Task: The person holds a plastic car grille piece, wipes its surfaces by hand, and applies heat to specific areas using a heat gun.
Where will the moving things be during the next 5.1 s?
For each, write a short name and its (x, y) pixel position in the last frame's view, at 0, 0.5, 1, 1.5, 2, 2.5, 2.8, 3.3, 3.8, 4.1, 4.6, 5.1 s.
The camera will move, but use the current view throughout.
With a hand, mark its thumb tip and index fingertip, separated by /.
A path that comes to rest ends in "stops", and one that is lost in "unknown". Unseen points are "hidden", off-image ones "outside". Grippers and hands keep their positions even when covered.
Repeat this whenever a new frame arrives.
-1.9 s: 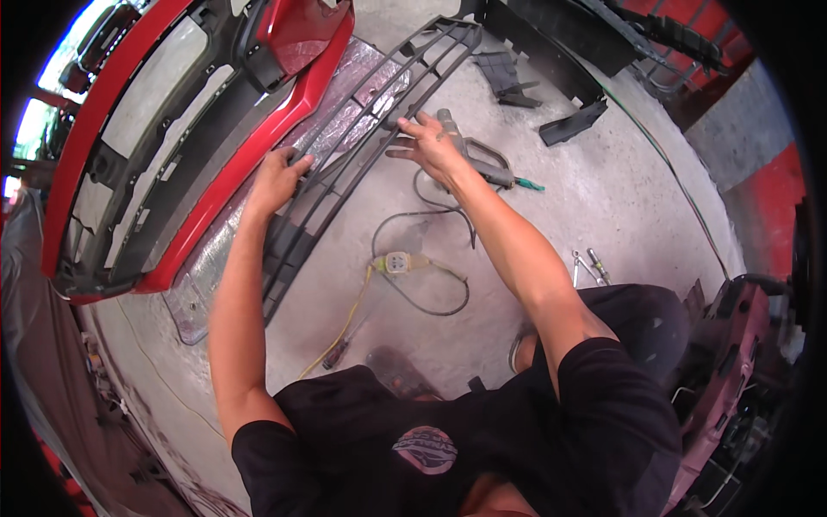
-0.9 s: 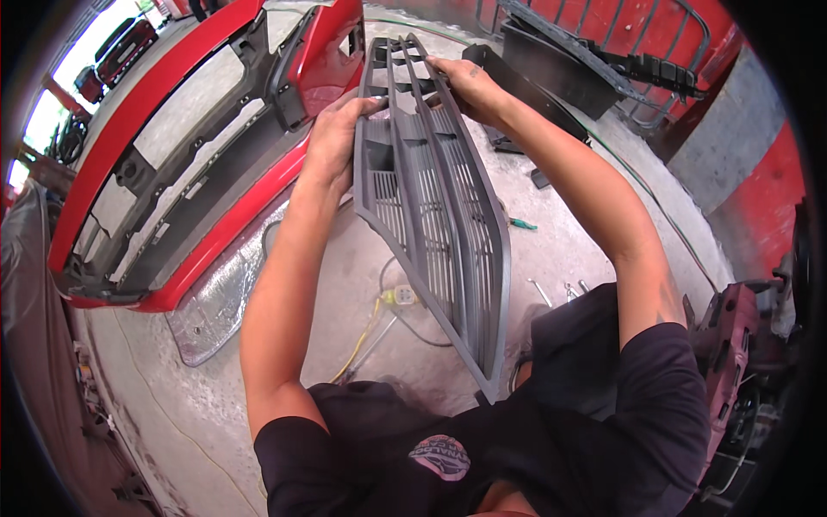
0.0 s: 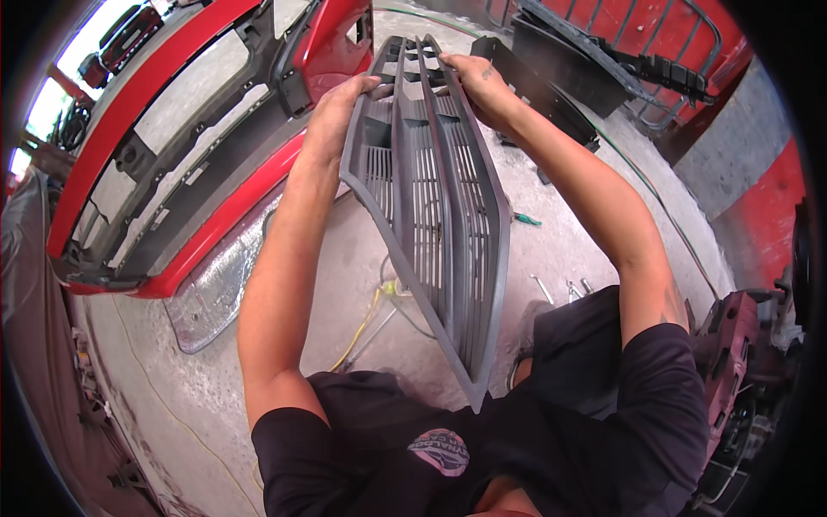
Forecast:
dark gray plastic car grille: (416, 106) (412, 103) (415, 100) (415, 108) (415, 105) (408, 107) (401, 97) (418, 111) (421, 100) (423, 109) (418, 112) (418, 119)
left hand: (369, 77)/(386, 84) (372, 76)/(390, 83) (370, 75)/(387, 81) (370, 77)/(386, 85) (388, 100)/(392, 73) (381, 117)/(379, 78) (371, 131)/(369, 85) (384, 150)/(374, 113) (389, 181)/(367, 141) (358, 204)/(350, 168) (354, 210)/(354, 185) (361, 225)/(357, 201)
right hand: (442, 55)/(430, 68) (441, 57)/(431, 68) (442, 58)/(431, 68) (442, 63)/(432, 74) (444, 85)/(435, 76) (437, 87)/(432, 93) (452, 62)/(432, 62) (445, 88)/(428, 74) (446, 88)/(428, 80) (445, 94)/(425, 87) (443, 106)/(413, 99) (423, 125)/(405, 126)

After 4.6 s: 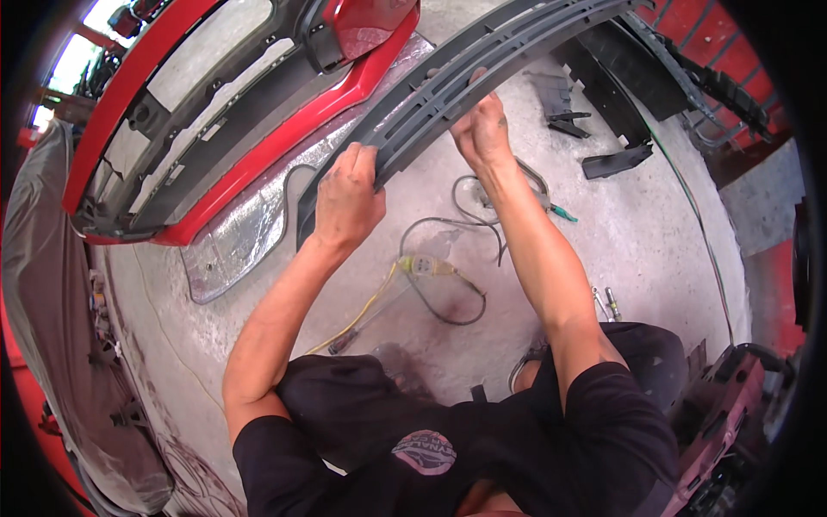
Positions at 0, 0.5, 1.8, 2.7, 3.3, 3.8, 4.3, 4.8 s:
dark gray plastic car grille: (455, 84) (455, 91) (425, 106) (430, 115) (431, 105) (431, 146) (455, 90) (419, 141)
left hand: (372, 185)/(374, 158) (378, 201)/(376, 174) (386, 198)/(380, 179) (387, 202)/(382, 189) (377, 203)/(372, 192) (405, 241)/(399, 225) (399, 249)/(394, 237) (391, 254)/(384, 247)
right hand: (485, 81)/(452, 67) (461, 98)/(440, 96) (439, 96)/(435, 90) (428, 104)/(438, 92) (450, 104)/(454, 97) (520, 37)/(512, 29) outside/(497, 3) (484, 7)/(473, 17)

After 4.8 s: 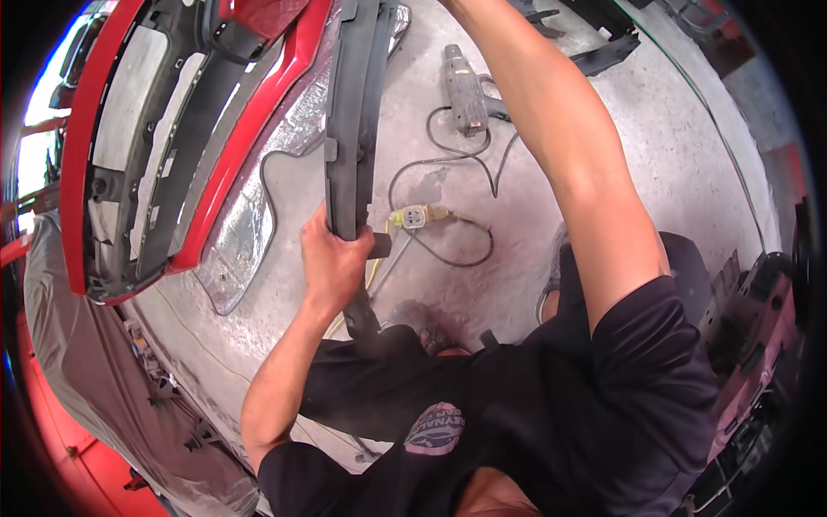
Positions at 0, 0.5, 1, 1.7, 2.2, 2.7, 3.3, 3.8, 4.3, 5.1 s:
dark gray plastic car grille: (355, 97) (351, 95) (368, 49) outside (376, 11) (366, 14) (321, 13) (298, 22) (308, 40) (333, 75)
left hand: (362, 226)/(354, 221) (362, 209)/(351, 199) (389, 100)/(347, 75) (334, 70)/(355, 45) (298, 57)/(313, 59) (316, 117)/(314, 54) (229, 142)/(220, 94) (184, 134)/(167, 130) (179, 148)/(156, 142) (290, 76)/(275, 77)
right hand: outside outside (375, 11)/outside outside outside outside outside (341, 12)/(337, 8) (338, 52)/(341, 37) (326, 137)/(326, 105)

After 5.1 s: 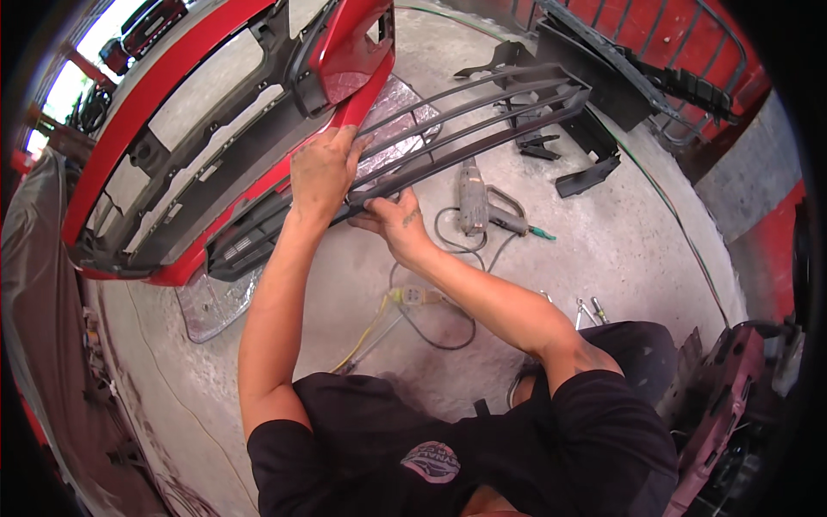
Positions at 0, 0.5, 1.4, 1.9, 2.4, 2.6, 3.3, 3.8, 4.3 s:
dark gray plastic car grille: (394, 153) (398, 149) (412, 147) (391, 147) (439, 124) (451, 128) (461, 137) (446, 132) (421, 144)
left hand: (367, 140)/(352, 136) (357, 142)/(345, 146) (368, 148)/(350, 147) (353, 168)/(339, 142) (400, 166)/(397, 129) (417, 153)/(412, 127) (424, 129)/(432, 116) (415, 162)/(408, 133) (395, 129)/(389, 125)
right hand: (371, 201)/(376, 175) (372, 199)/(368, 178) (380, 198)/(377, 178) (416, 155)/(404, 148) (473, 78)/(465, 89) (475, 81)/(470, 89) (473, 82)/(469, 92) (474, 96)/(470, 86) (448, 161)/(452, 115)

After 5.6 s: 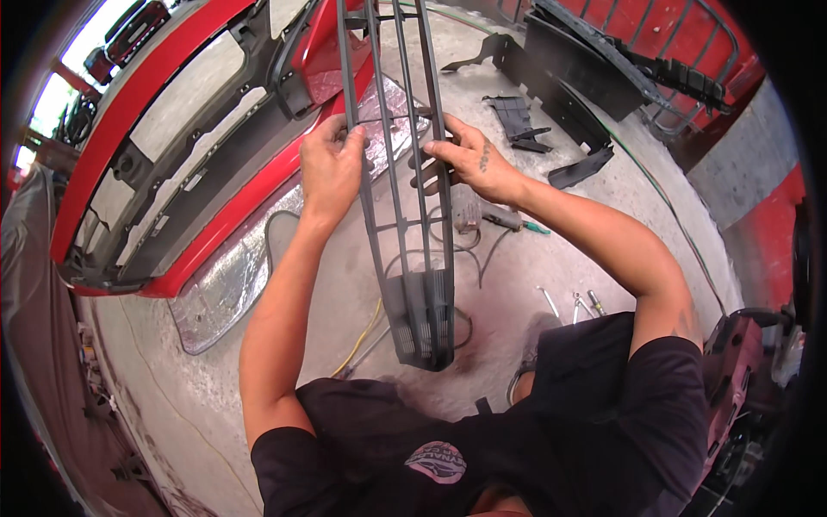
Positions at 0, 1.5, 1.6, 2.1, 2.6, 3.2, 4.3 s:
dark gray plastic car grille: (394, 136) (410, 136) (409, 140) (460, 131) (459, 148) (454, 144) (375, 213)
left hand: (359, 128)/(357, 122) (384, 157)/(383, 154) (386, 151)/(385, 148) (448, 186)/(424, 138) (429, 146)/(435, 119) (386, 131)/(418, 121) (353, 224)/(352, 190)
right hand: (426, 142)/(418, 118) (439, 129)/(428, 111) (441, 125)/(431, 111) (478, 59)/(469, 65) (468, 79)/(460, 87) (455, 81)/(452, 93) (493, 206)/(488, 193)

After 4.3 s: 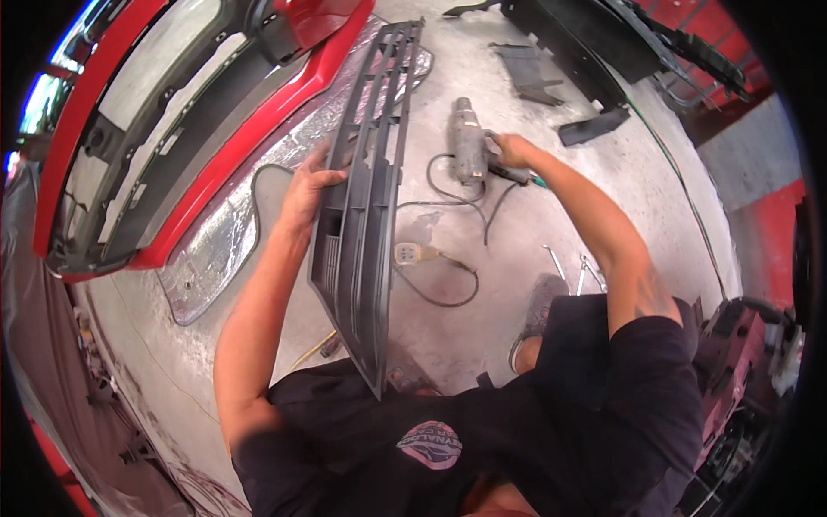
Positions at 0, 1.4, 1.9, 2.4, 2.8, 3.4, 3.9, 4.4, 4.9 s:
dark gray plastic car grille: (368, 162) (416, 170) (417, 173) (416, 170) (409, 172) (406, 171) (404, 173) (402, 169) (407, 155)
heat gun: (476, 149) (463, 66) (456, 70) (447, 62) (436, 73) (438, 70) (440, 73) (449, 58) (458, 47)
left hand: (343, 175)/(342, 137) (397, 194)/(393, 155) (395, 200)/(394, 162) (393, 204)/(389, 164) (389, 205)/(388, 167) (386, 205)/(384, 168) (382, 205)/(379, 170) (383, 193)/(379, 165) (379, 181)/(385, 145)
right hand: (498, 156)/(493, 141) (515, 80)/(495, 88) (500, 84)/(485, 92) (488, 74)/(475, 86) (483, 80)/(470, 93) (485, 81)/(473, 90) (479, 79)/(467, 87) (492, 65)/(480, 73) (500, 51)/(486, 58)

